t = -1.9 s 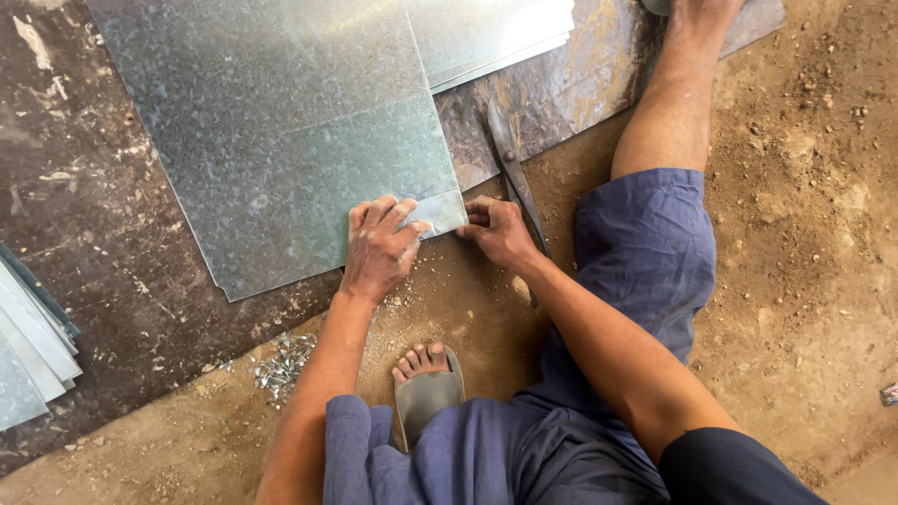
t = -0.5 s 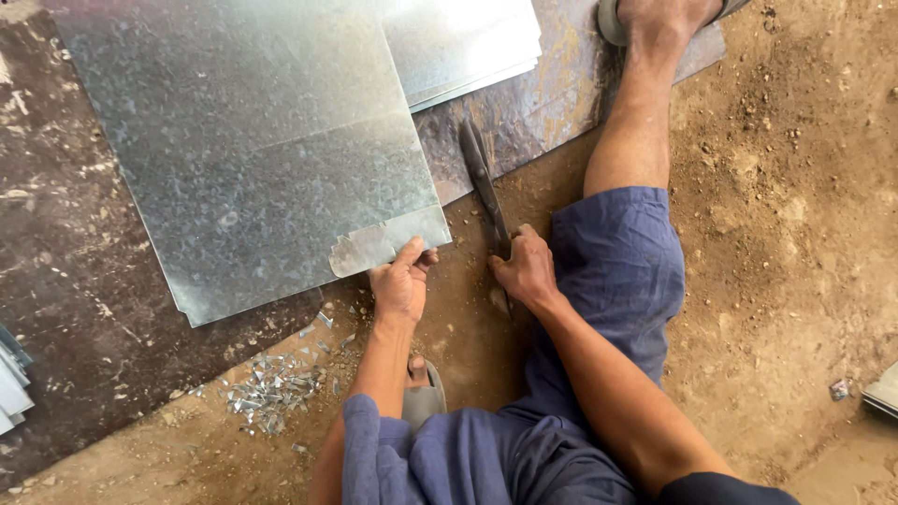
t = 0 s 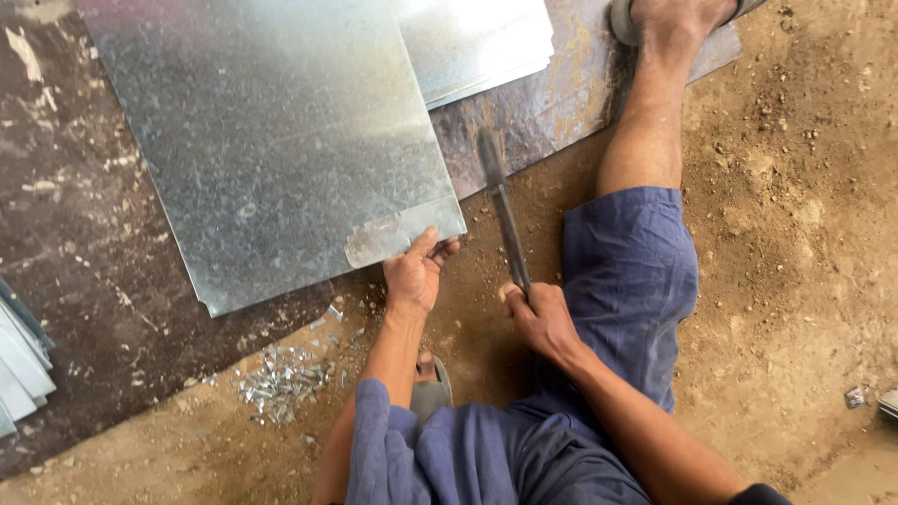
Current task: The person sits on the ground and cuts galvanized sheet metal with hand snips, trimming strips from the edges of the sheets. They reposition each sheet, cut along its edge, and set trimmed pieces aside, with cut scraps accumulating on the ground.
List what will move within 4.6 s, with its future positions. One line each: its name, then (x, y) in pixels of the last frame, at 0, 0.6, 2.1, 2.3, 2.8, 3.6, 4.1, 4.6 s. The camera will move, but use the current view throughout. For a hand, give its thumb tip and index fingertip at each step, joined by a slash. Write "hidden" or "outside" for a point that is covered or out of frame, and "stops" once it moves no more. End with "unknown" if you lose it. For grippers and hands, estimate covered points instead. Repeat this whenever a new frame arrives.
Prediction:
galvanized metal sheet: (274, 133) (275, 125) (276, 133) (276, 135) (183, 140) (270, 158) (272, 166) (277, 166)
long metal hand snips: (504, 213) (489, 284) (482, 275) (482, 275) (480, 262) (365, 307) (352, 310) (345, 315)
small notched metal template: (403, 233) (412, 224) (392, 216) (392, 217) (275, 219) (175, 268) stops
left hand: (431, 231)/(433, 226) (439, 221)/(442, 216) (407, 212)/(429, 207) (408, 213)/(430, 208) (345, 227)/(321, 198) (224, 270)/(230, 293) stops
right hand: (505, 285)/(510, 310) (493, 334)/(481, 339) (478, 309)/(500, 335) (478, 308)/(500, 335) (497, 318)/(485, 322) (415, 310)/(447, 306) (398, 309)/(426, 310) (400, 317)/(445, 311)

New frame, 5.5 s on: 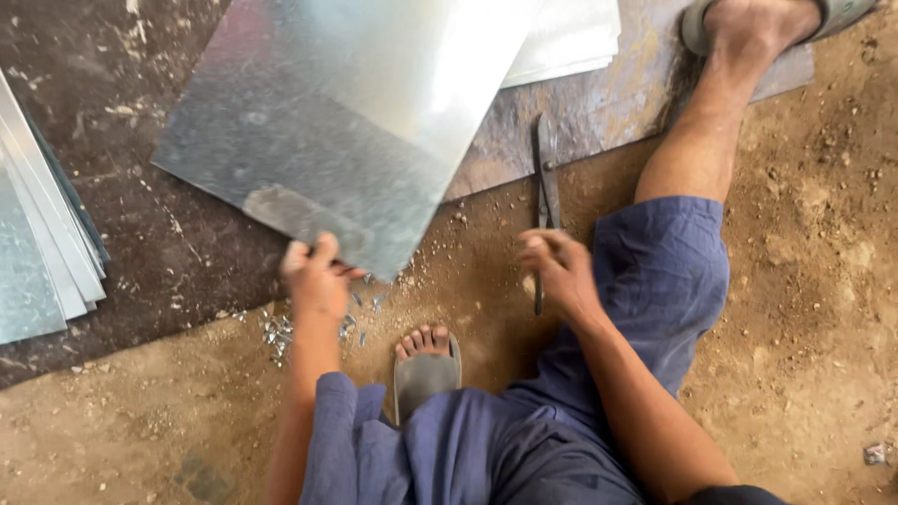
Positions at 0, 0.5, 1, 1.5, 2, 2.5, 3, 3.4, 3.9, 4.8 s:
galvanized metal sheet: (351, 112) (385, 122) (382, 127) (385, 121) (392, 78) (431, 66) outside (532, 35) stops
galvanized metal sheet: (22, 274) (22, 274) (22, 274) (22, 274) (22, 274) (22, 274) (22, 274) (22, 274) outside (162, 174)
small notched metal template: (306, 222) (375, 229) (374, 227) (372, 228) (349, 285) (369, 308) stops
left hand: (328, 234)/(326, 227) (394, 236)/(394, 231) (395, 234)/(394, 230) (394, 236)/(395, 242) (369, 294)/(380, 303) (306, 234)/(320, 234) (375, 122)/(391, 123) (408, 110)/(417, 127) outside (315, 261)/(328, 267)
right hand: (533, 241)/(528, 238) (491, 243)/(490, 248) (484, 253)/(482, 263) (398, 278)/(397, 269) (460, 251)/(453, 258) (524, 244)/(520, 251) (612, 93)/(643, 93) (619, 54)/(629, 63) (508, 265)/(513, 274) (401, 215)/(389, 240)

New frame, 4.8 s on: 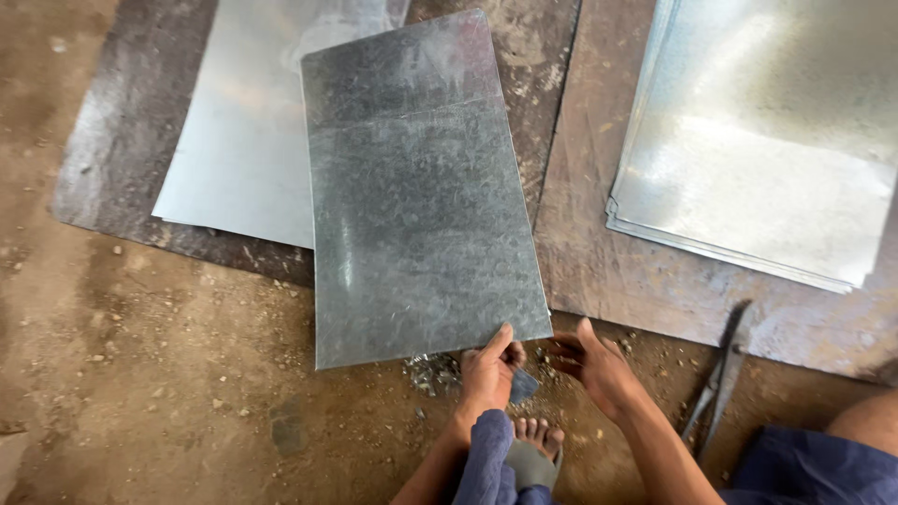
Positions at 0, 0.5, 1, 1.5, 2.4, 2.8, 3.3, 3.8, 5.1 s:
galvanized metal sheet: (418, 196) (447, 197) (583, 227) (577, 229) (597, 214) (596, 220) (596, 218) (588, 219) (586, 221)
small notched metal template: (521, 383) (521, 383) (521, 383) (507, 387) (617, 345) stops
left hand: (502, 321)/(508, 331) (380, 344)/(384, 347) (473, 304)/(473, 304) (490, 398)/(519, 376) (619, 366)/(635, 343) (608, 371)/(629, 355) stops
right hand: (585, 324)/(556, 337) (581, 300)/(580, 323) (662, 350)/(656, 354) (644, 367)/(651, 359) (636, 378)/(644, 363) stops

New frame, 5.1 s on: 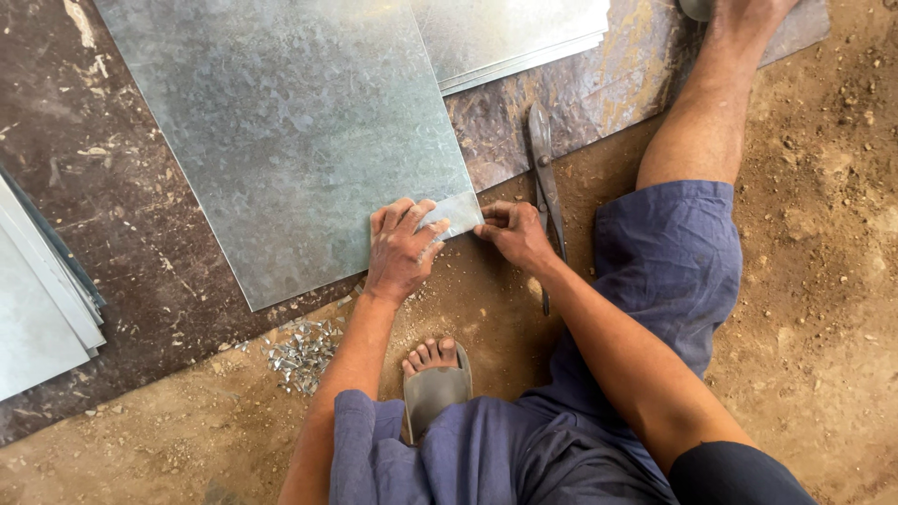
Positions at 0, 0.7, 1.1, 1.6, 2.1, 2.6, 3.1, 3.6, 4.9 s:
galvanized metal sheet: (292, 129) (294, 131) (293, 133) (290, 130) (287, 126) (290, 126) (292, 125) (292, 129) (266, 138)
long metal hand snips: (544, 182) (544, 182) (544, 182) (545, 192) (537, 254) (513, 273) (516, 270) (511, 264) (472, 281)
small notched metal template: (436, 220) (426, 228) (427, 228) (428, 229) (429, 226) (434, 219) (436, 217) (420, 212) (254, 241)
left hand: (442, 246)/(446, 226) (458, 230)/(461, 229) (453, 226)/(451, 215) (453, 226)/(449, 215) (456, 222)/(451, 209) (461, 216)/(466, 213) (463, 213)/(466, 210) (432, 206)/(457, 202) (269, 252)/(265, 256)
right hand: (476, 228)/(475, 217) (480, 216)/(485, 220) (493, 221)/(500, 219) (535, 253)/(540, 254) (532, 313)/(530, 325) (519, 330)/(516, 333) (521, 319)/(542, 345) (512, 308)/(525, 335) (511, 311)/(511, 295)

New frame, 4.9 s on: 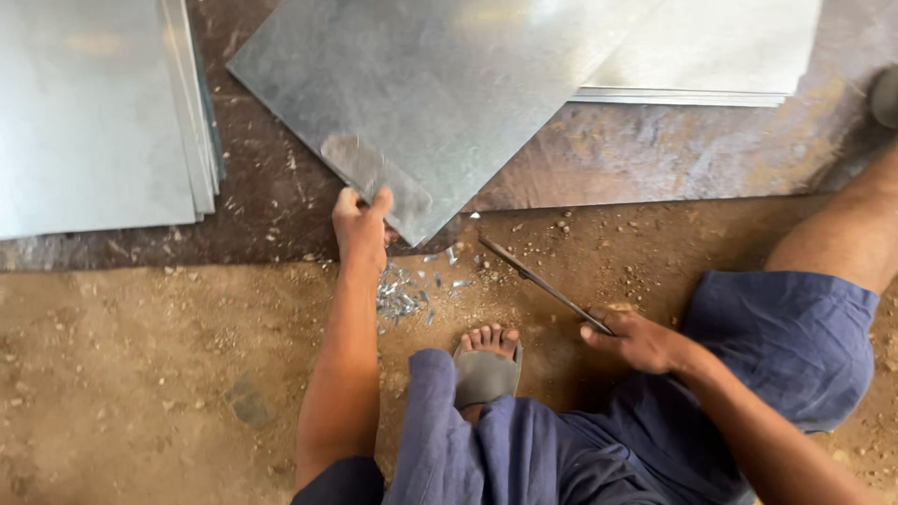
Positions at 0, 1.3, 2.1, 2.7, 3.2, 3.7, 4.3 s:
galvanized metal sheet: (428, 84) (438, 107) (422, 77) (501, 92) (497, 102) (497, 115) (501, 121)
long metal hand snips: (550, 289) (508, 262) (605, 245) (647, 229) stops
small notched metal template: (376, 174) (363, 166) (364, 169) (490, 217) (486, 216) (486, 219) (481, 222)
left hand: (385, 189)/(378, 192) (375, 181)/(374, 203) (376, 179)/(372, 195) (500, 224)/(492, 230) (496, 226)/(494, 225) (496, 228)/(494, 233) (495, 236)/(490, 238)
right hand: (583, 331)/(581, 317) (527, 281)/(551, 278) (597, 307)/(584, 309) (577, 261)/(569, 263) (591, 260)/(588, 262) (577, 265)/(574, 265) (473, 273)/(480, 277)

